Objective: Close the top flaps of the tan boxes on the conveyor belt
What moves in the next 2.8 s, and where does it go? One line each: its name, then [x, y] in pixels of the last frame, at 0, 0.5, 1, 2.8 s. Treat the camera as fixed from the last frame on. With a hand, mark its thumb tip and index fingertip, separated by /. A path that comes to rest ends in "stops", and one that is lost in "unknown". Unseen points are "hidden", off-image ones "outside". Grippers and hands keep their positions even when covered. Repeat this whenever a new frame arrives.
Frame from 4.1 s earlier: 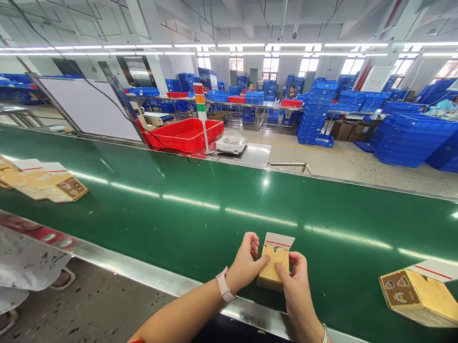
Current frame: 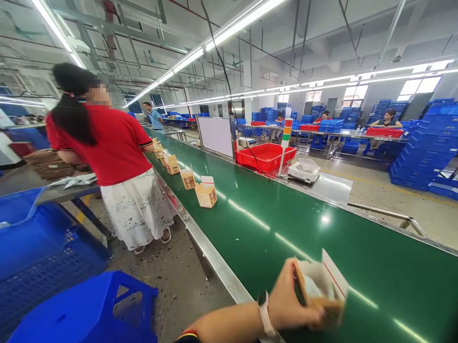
tan cardboard box: [322, 291] [373, 336] outside hidden
tan cardboard box: [206, 194] [206, 194] [206, 194] [319, 307]
left hand: [322, 312]/[306, 270] outside/[351, 335] outside/[362, 326] [322, 326]/[298, 281]

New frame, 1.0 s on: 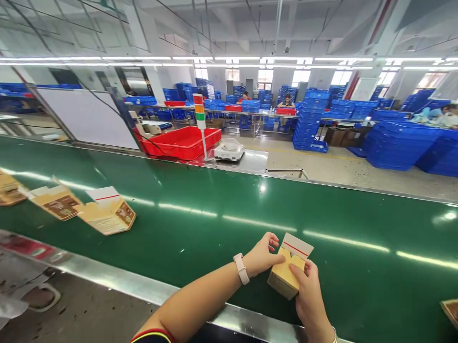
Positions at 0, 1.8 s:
tan cardboard box: [288, 270] [409, 300]
tan cardboard box: [108, 214] [246, 251]
left hand: [282, 262]/[277, 245] [252, 262]/[232, 241]
right hand: [291, 262]/[298, 262] [308, 286]/[311, 271]

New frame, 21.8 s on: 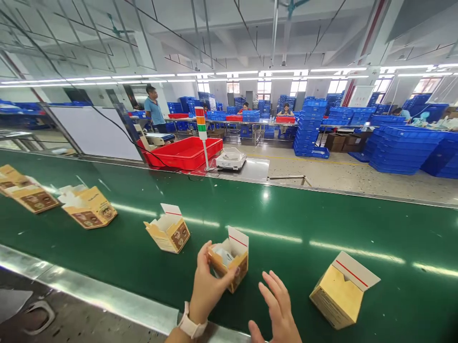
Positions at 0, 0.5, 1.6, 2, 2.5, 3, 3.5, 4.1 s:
tan cardboard box: [230, 262] [258, 277] [298, 286] stops
tan cardboard box: [170, 232] [170, 232] [203, 239] [215, 240] [232, 241] [243, 247] [256, 252] [277, 254]
left hand: [233, 265]/[213, 244] [251, 263]/[250, 245] [211, 240]/[186, 228] [215, 245]/[211, 235] [230, 230]/[220, 224] [245, 238]/[239, 231] [225, 206]/[221, 206] [279, 252]/[282, 255]
right hand: [255, 316]/[256, 288] [261, 274]/[259, 292] [261, 302]/[262, 288] [221, 251]/[220, 235] [235, 231]/[243, 229] [246, 240]/[248, 231] [257, 240]/[256, 232] [325, 238]/[327, 261]

